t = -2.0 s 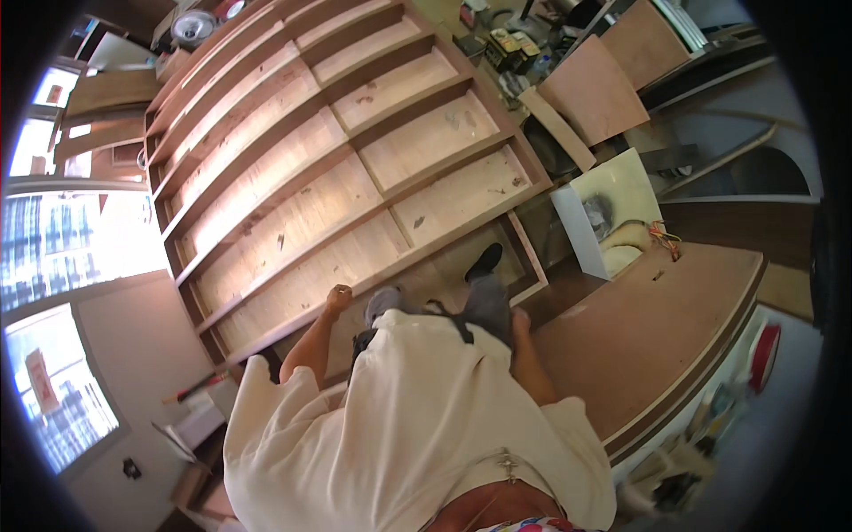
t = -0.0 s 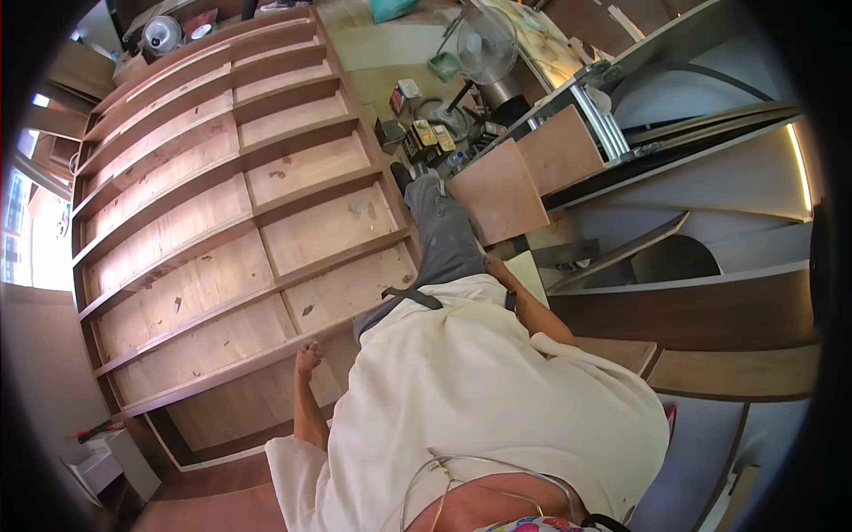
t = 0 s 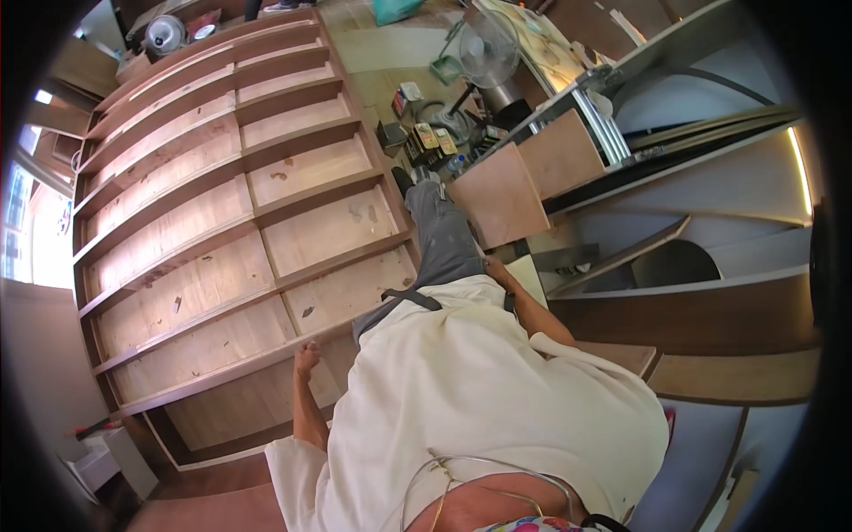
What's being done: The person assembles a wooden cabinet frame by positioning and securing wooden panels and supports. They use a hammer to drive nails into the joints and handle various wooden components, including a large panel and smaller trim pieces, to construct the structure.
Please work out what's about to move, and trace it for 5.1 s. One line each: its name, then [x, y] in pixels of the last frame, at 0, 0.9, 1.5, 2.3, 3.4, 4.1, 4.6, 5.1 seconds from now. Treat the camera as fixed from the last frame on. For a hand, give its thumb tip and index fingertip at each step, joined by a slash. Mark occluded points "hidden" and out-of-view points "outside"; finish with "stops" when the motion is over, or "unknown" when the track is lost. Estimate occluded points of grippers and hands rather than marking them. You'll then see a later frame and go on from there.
gray square sanding block: hidden hidden hidden [294, 30] [294, 30] [292, 35] [310, 15] [340, 18]
short reddish wooden plank: hidden hidden hidden hidden [299, 27] [299, 35] [309, 10] hidden
left hand: [310, 342]/[312, 342] [288, 102]/[284, 102] [307, 143]/[302, 146] [356, 108]/[355, 114] [317, 17]/[314, 21] [300, 31]/[288, 40] [317, 7]/[307, 23] [345, 10]/[339, 27]
right hand: [477, 265]/[476, 260] [428, 67]/[429, 67] [479, 206]/[480, 212] [432, 53]/[430, 56] [313, 28]/[307, 26] [309, 37]/[305, 34] [311, 7]/[309, 6] [349, 11]/[347, 12]

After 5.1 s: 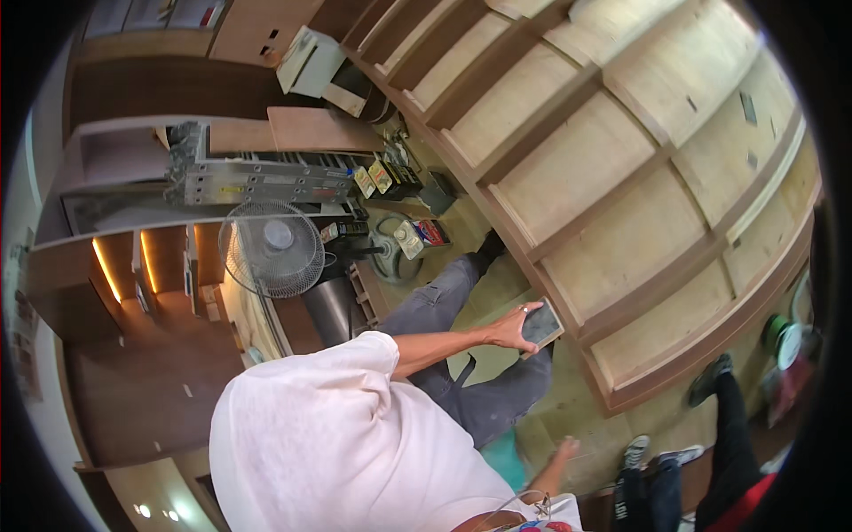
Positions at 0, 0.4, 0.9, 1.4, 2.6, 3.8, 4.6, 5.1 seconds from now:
gray square sanding block: [539, 325] [509, 276] [382, 128] [371, 208] [372, 149] [376, 154] [376, 159] hidden
left hand: [533, 350]/[537, 302] [489, 298]/[521, 255] [368, 131]/[380, 127] [361, 202]/[376, 213] [374, 147]/[371, 157] [380, 153]/[374, 161] [381, 158]/[375, 166] [370, 157]/[370, 163]
right hand: [570, 435]/[575, 436] [525, 376]/[525, 374] [564, 247]/[564, 250] [530, 182]/[540, 184] [409, 73]/[421, 57] [417, 77]/[422, 75] [423, 69]/[432, 62] [368, 80]/[370, 79]

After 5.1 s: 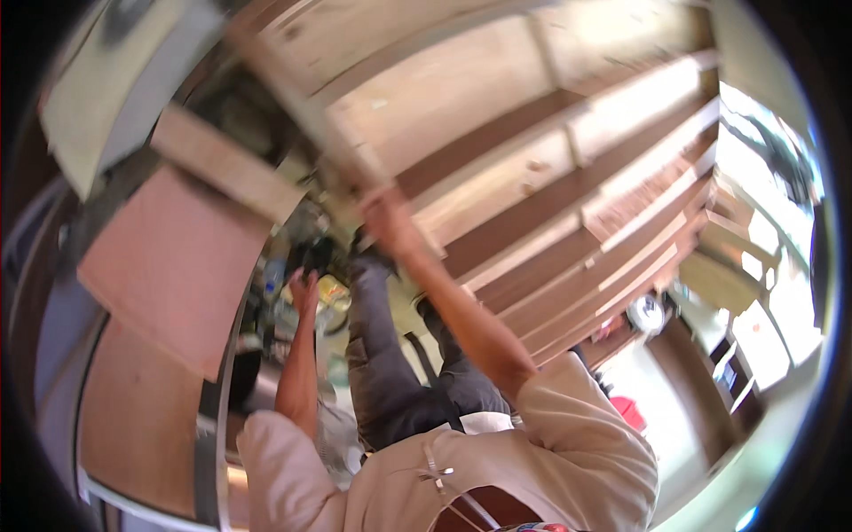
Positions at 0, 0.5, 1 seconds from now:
left hand: [312, 274]/[300, 270] [340, 287]/[330, 280] [460, 260]/[453, 239]
right hand: [371, 205]/[374, 201] [490, 284]/[497, 271] [478, 370]/[477, 368]

